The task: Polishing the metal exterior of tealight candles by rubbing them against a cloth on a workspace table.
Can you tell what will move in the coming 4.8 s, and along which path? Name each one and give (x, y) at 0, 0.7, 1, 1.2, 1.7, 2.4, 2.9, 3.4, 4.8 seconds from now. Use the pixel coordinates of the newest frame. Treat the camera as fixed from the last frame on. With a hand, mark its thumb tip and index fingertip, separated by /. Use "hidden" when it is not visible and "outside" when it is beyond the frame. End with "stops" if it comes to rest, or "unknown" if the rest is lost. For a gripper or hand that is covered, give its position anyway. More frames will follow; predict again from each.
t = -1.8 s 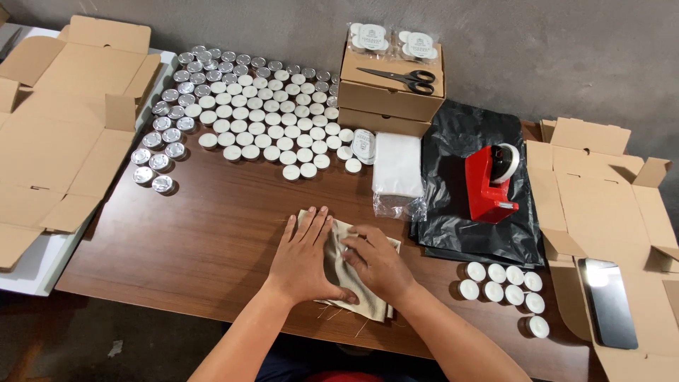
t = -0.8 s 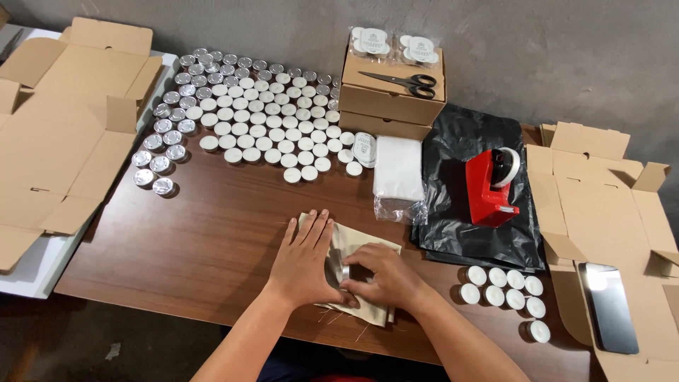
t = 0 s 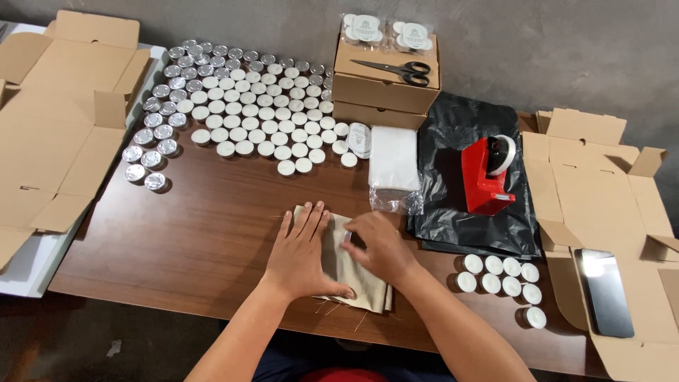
white tealight candle in metal cup: (348, 237) (342, 244) (340, 248) (343, 247) (339, 256) (344, 247) (339, 243) (341, 260) (345, 235)
right hand: (340, 246)/(343, 231) (334, 251)/(339, 235) (332, 261)/(338, 241) (335, 256)/(338, 235) (336, 265)/(338, 248) (336, 251)/(336, 241) (340, 252)/(336, 236) (336, 270)/(340, 253) (339, 245)/(344, 231)

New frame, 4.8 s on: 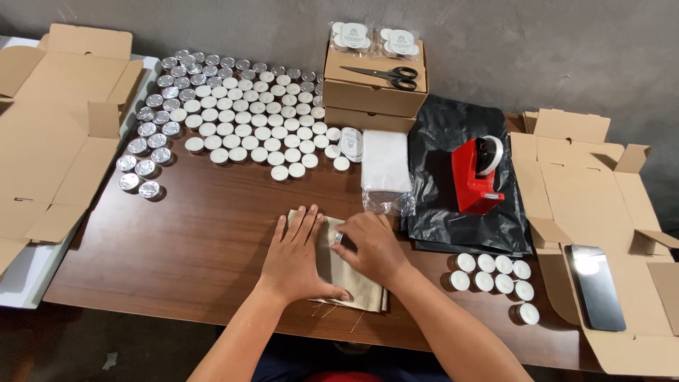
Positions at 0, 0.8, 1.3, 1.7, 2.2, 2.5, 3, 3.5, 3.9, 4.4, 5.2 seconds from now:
white tealight candle in metal cup: (338, 238) (334, 240) (330, 246) (334, 249) (333, 259) (333, 246) (334, 247) (336, 247) (334, 254) (334, 261) (337, 244)
right hand: (333, 248)/(338, 234) (330, 252)/(333, 232) (327, 258)/(328, 238) (329, 256)/(331, 240) (327, 271)/(327, 253) (325, 259)/(329, 237) (329, 256)/(329, 241) (334, 248)/(330, 243) (331, 264)/(329, 248) (329, 272)/(329, 254) (335, 248)/(332, 238)

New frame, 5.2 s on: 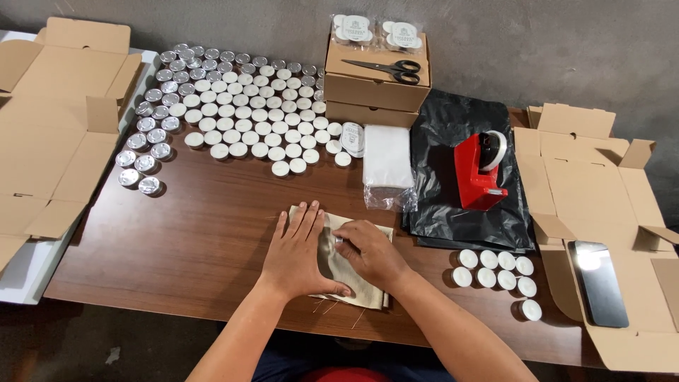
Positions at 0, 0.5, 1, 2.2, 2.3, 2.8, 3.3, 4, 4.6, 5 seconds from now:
white tealight candle in metal cup: (338, 241) (339, 239) (336, 248) (342, 239) (340, 247) (341, 237) (335, 247) (338, 252) (334, 256) (343, 233)
right hand: (337, 244)/(334, 235) (336, 246)/(336, 232) (333, 258)/(335, 241) (337, 252)/(341, 230) (334, 259)/(338, 238) (335, 247)/(339, 229) (333, 259)/(334, 238) (329, 262)/(331, 248) (327, 267)/(327, 249) (340, 243)/(342, 224)

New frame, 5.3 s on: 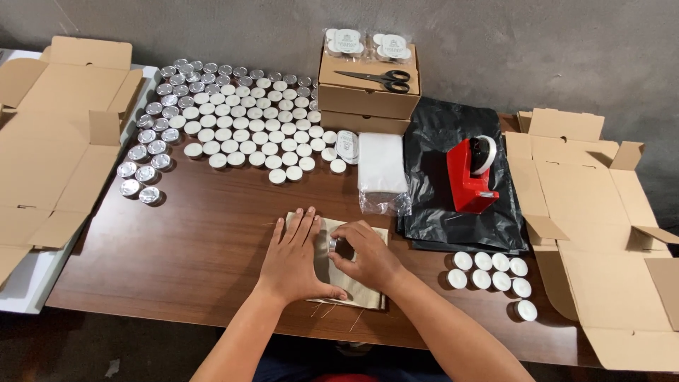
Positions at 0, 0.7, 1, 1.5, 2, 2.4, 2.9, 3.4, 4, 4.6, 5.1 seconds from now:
white tealight candle in metal cup: (333, 245) (331, 258) (333, 241) (329, 256) (339, 236) (334, 247) (339, 236) (344, 229) (330, 246) (335, 244) (336, 253)
right hand: (334, 254)/(333, 239) (326, 270)/(328, 252) (333, 244)/(329, 237) (325, 260)/(322, 250) (333, 247)/(335, 232) (329, 258)/(330, 244) (335, 246)/(337, 232) (340, 236)/(341, 223) (325, 256)/(325, 241) (336, 254)/(334, 235) (336, 265)/(335, 248)

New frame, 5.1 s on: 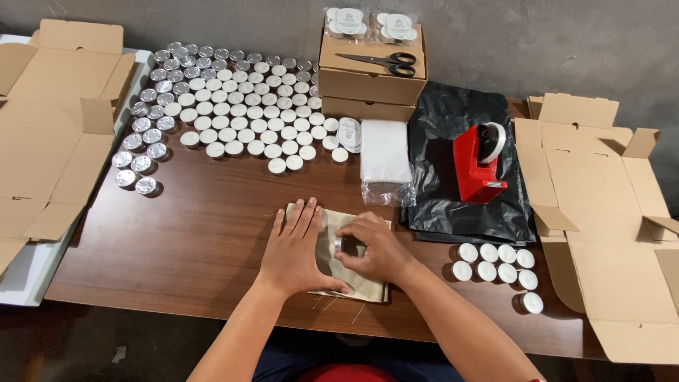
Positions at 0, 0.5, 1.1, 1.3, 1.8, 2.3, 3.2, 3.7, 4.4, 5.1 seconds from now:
right hand: (338, 256)/(338, 239) (332, 250)/(335, 231) (334, 251)/(338, 230) (333, 254)/(337, 237) (331, 257)/(334, 239) (333, 253)/(329, 234) (332, 258)/(330, 240) (325, 256)/(336, 237) (324, 255)/(336, 236) (321, 251)/(339, 234)

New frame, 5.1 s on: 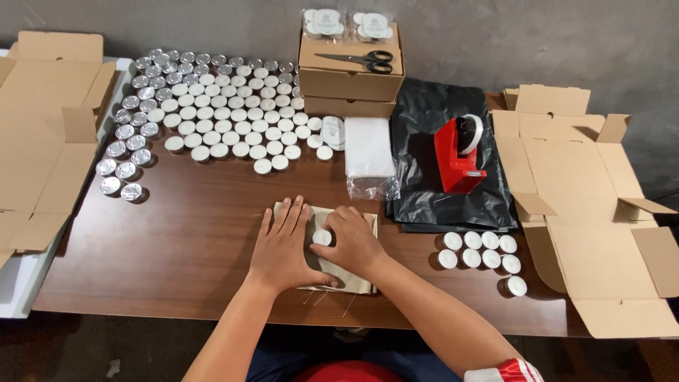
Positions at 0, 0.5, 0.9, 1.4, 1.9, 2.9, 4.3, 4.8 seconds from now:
white tealight candle in metal cup: (323, 238) (323, 237) (326, 235) (460, 286) (494, 280) stops
white tealight candle in metal cup: (262, 167) (262, 167) (262, 167) (262, 167) (262, 167) (259, 173) (324, 240) (322, 250)
left hand: (339, 287)/(307, 210) (338, 286)/(307, 209) (339, 287)/(307, 209) (338, 288)/(305, 206) (338, 287)/(305, 206) (266, 180)/(258, 176) (337, 286)/(304, 221) (338, 287)/(304, 220)
right hand: (310, 248)/(327, 231) (308, 256)/(323, 223) (314, 244)/(327, 228) (450, 293)/(458, 283) (485, 285)/(492, 279) (332, 291)/(334, 266) (315, 248)/(330, 232) (324, 261)/(316, 247)

